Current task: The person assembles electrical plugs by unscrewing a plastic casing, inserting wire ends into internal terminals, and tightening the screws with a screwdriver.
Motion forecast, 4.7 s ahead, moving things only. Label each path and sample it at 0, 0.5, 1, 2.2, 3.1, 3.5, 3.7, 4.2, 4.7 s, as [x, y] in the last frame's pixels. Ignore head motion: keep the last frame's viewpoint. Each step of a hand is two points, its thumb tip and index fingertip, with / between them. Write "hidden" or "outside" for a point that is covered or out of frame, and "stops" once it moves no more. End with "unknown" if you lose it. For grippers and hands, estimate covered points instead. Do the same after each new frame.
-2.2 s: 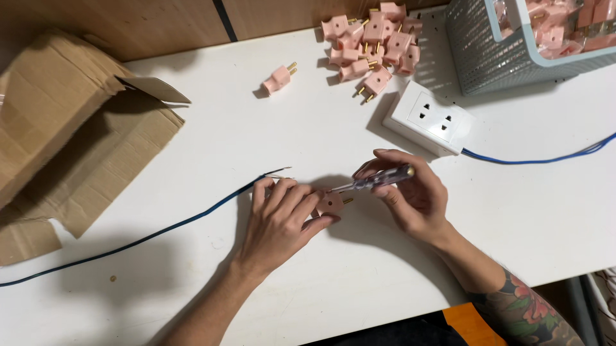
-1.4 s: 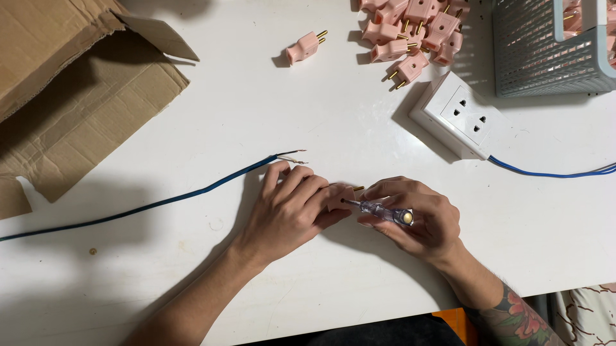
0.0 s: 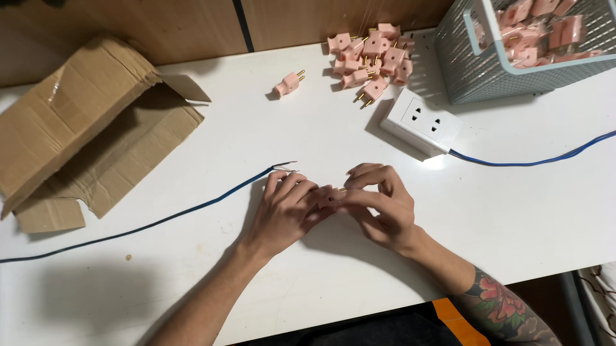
clear-handled tester screwdriver: hidden hidden hidden [338, 204] [349, 196] [355, 187] [351, 191] [355, 188] [373, 140]
left hand: [336, 209]/[327, 197] [335, 213]/[328, 199] [337, 210]/[324, 204] [333, 208]/[331, 191] [336, 211]/[332, 191] [337, 211]/[329, 194] [337, 211]/[330, 195] [335, 204]/[326, 196] [314, 188]/[327, 183]
right hand: [341, 205]/[337, 194] [343, 212]/[336, 199] [343, 210]/[330, 205] [338, 206]/[336, 196] [344, 200]/[347, 177] [346, 194]/[353, 169] [347, 198]/[348, 173] [358, 190]/[361, 169] [376, 140]/[388, 124]

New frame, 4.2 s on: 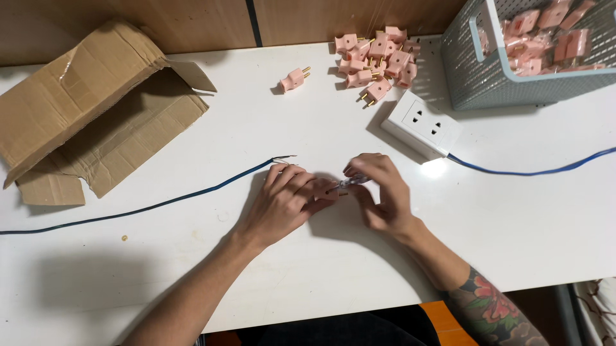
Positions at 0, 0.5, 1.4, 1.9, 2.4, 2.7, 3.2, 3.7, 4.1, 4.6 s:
clear-handled tester screwdriver: [350, 182] [377, 135] [343, 169] [343, 156] [346, 166] [334, 186] [336, 179] [335, 176] [354, 168] [367, 165]
pink plug body with brass pins: [329, 190] [326, 179] [283, 153] [287, 154] [277, 151] [275, 148] [281, 153] [282, 157] [283, 157] [288, 160]
left hand: [331, 198]/[322, 189] [311, 181]/[324, 177] [287, 157]/[275, 145] [291, 161]/[281, 149] [284, 155]/[273, 144] [283, 155]/[270, 145] [287, 160]/[275, 149] [290, 163]/[276, 153] [287, 166]/[279, 155] [292, 168]/[286, 158]
right hand: [353, 184]/[357, 162] [375, 137]/[388, 121] [352, 174]/[354, 166] [351, 168]/[353, 157] [355, 174]/[356, 165] [341, 196]/[343, 188] [342, 183]/[347, 177] [342, 181]/[347, 174] [356, 182]/[355, 171] [363, 172]/[364, 162]

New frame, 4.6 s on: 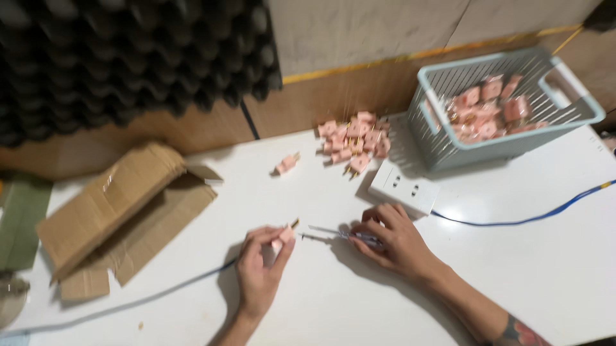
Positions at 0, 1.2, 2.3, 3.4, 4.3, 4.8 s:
clear-handled tester screwdriver: [348, 235] [344, 237] [344, 237] [352, 215] [368, 222] [342, 241]
pink plug body with brass pins: [285, 236] [320, 259] [325, 272] [318, 268] stops
pink plug cover half: hidden hidden [320, 276] [290, 259] hidden hidden
left hand: [289, 243]/[282, 235] [315, 274]/[319, 251] [325, 282]/[323, 259] [284, 250]/[289, 234] [330, 267]/[317, 255] [327, 266]/[319, 253]
right hand: [353, 241]/[353, 231] [315, 272]/[331, 256] [330, 269]/[323, 282] [360, 218]/[360, 215] [355, 223]/[359, 209] [350, 242]/[344, 209]

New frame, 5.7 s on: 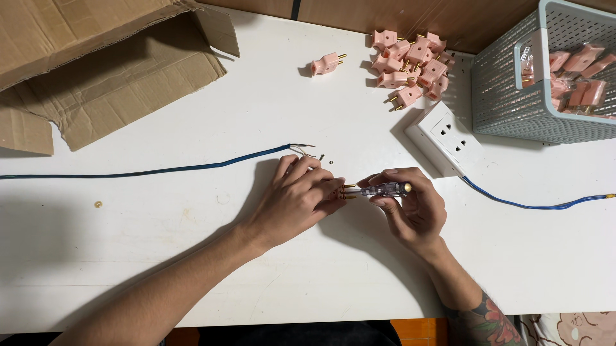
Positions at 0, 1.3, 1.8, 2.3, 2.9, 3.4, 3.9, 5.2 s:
clear-handled tester screwdriver: [379, 190] [370, 196] [377, 194] [379, 192] [410, 183] [424, 165] [391, 185] [376, 191]
left hand: [346, 197]/[341, 185] [343, 199]/[341, 189] [343, 200]/[342, 188] [341, 201]/[342, 187] [349, 194]/[351, 173] [358, 167]/[364, 149] [347, 209]/[337, 184] [345, 203]/[336, 186]
right hand: [374, 199]/[386, 174] [384, 206]/[379, 190] [390, 203]/[388, 184] [382, 201]/[391, 177] [411, 195]/[433, 178] [429, 168]/[450, 150] [388, 192]/[412, 175] [386, 202]/[396, 172]

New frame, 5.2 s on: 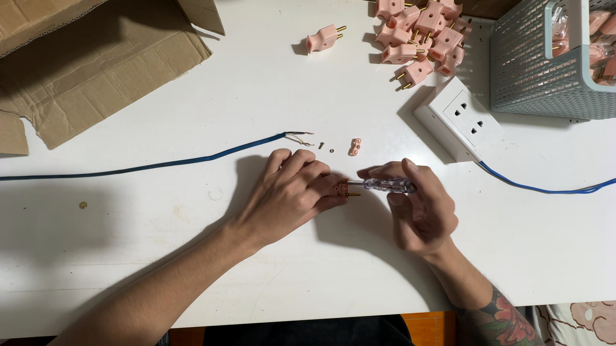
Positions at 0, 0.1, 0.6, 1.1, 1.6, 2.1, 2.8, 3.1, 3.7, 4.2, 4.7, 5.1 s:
clear-handled tester screwdriver: [381, 185] [380, 184] [381, 183] [381, 185] [382, 179] [377, 193] [379, 193] [382, 195] [403, 119] [380, 126] stops
blue cable with stripped ends: [159, 164] [159, 164] [159, 164] [159, 164] [159, 164] [159, 164] [159, 164] [159, 164] [140, 179] [135, 180] [144, 187] [140, 192]
left hand: [348, 196]/[337, 178] [347, 196]/[337, 178] [346, 196]/[338, 179] [348, 197]/[337, 181] [348, 198]/[337, 179] [346, 197]/[339, 179] [346, 198]/[336, 182] [345, 198]/[337, 180] [286, 130]/[279, 121] [295, 142]/[282, 142] [338, 201]/[319, 153] [344, 193]/[338, 176]
right hand: [394, 196]/[405, 164] [388, 198]/[400, 164] [395, 197]/[400, 168] [393, 195]/[399, 170] [387, 187]/[404, 159] [376, 200]/[392, 179] [388, 203]/[396, 171] [389, 201]/[392, 173] [418, 138]/[426, 128] [391, 156]/[393, 139] [359, 184]/[362, 176] [360, 188]/[361, 181]

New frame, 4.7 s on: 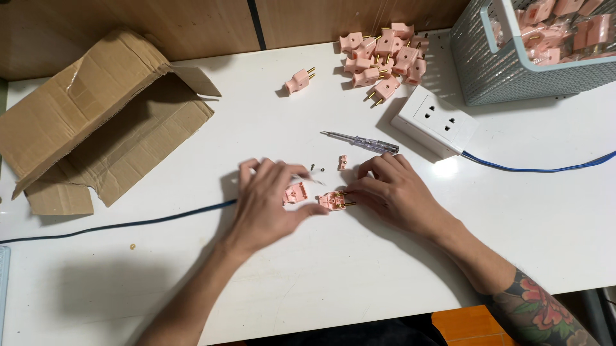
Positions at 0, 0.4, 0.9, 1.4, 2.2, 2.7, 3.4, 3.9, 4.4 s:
blue cable with stripped ends: [164, 218] [164, 221] [171, 223] [169, 223] [181, 218] stops
left hand: [327, 211]/[304, 174] [332, 204]/[325, 190] [329, 199]/[327, 200] [327, 201]/[327, 193] [319, 193]/[321, 199] [321, 194]/[322, 200] [324, 205]/[327, 190] [325, 203]/[327, 196] [324, 204]/[328, 196]
right hand: [349, 194]/[349, 187] [348, 197]/[348, 192] [348, 201]/[340, 197] [342, 196]/[338, 188] [346, 190]/[343, 184] [346, 192]/[344, 185] [350, 193]/[339, 189] [352, 194]/[347, 193] [354, 195]/[346, 195]

